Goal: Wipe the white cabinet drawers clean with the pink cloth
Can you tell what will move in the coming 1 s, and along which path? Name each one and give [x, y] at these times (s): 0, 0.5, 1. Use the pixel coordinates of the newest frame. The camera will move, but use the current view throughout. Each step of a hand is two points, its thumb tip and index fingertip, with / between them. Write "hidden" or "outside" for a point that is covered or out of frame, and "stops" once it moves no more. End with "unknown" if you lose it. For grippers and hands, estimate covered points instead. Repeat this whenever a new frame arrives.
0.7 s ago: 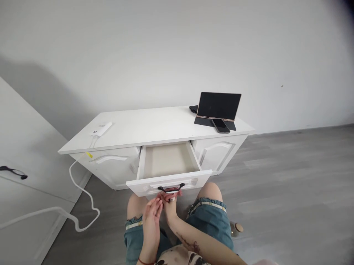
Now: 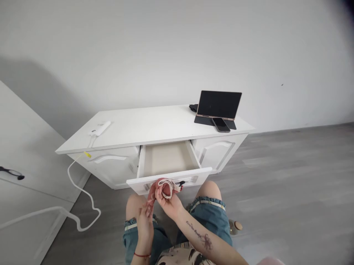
pink cloth: [165, 189] [185, 186] [209, 179]
left hand: [147, 205]/[145, 203] [168, 186]/[168, 185] [171, 185]/[167, 185]
right hand: [165, 187]/[165, 183] [187, 185]/[188, 179] [216, 178]/[217, 173]

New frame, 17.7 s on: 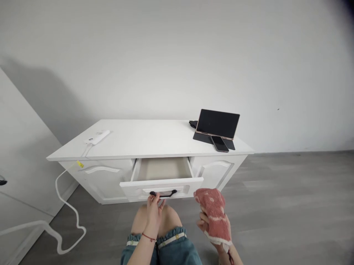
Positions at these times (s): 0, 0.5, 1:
pink cloth: hidden [208, 203] [180, 189]
white drawer with black handle: [162, 185] [160, 195] [158, 201]
left hand: [158, 195]/[154, 198] [159, 201]/[154, 206] [159, 209]/[157, 211]

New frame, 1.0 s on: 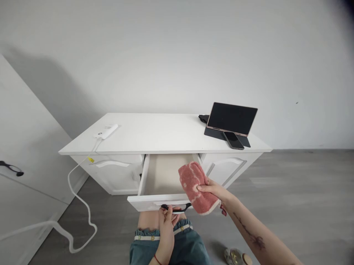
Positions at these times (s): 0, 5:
pink cloth: [198, 188] [203, 177]
right hand: [197, 187]/[190, 183] [211, 185]/[197, 179]

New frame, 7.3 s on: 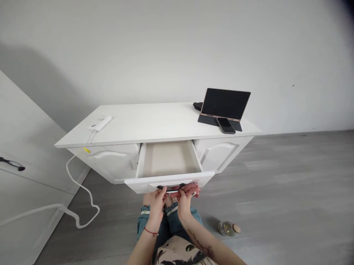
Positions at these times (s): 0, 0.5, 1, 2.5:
pink cloth: hidden [139, 198] [167, 186] [206, 181]
white drawer with black handle: [169, 180] [170, 179] [169, 178] [168, 154]
left hand: [168, 187]/[163, 193] [127, 204]/[129, 206] [165, 189]/[164, 185] [168, 160]/[166, 162]

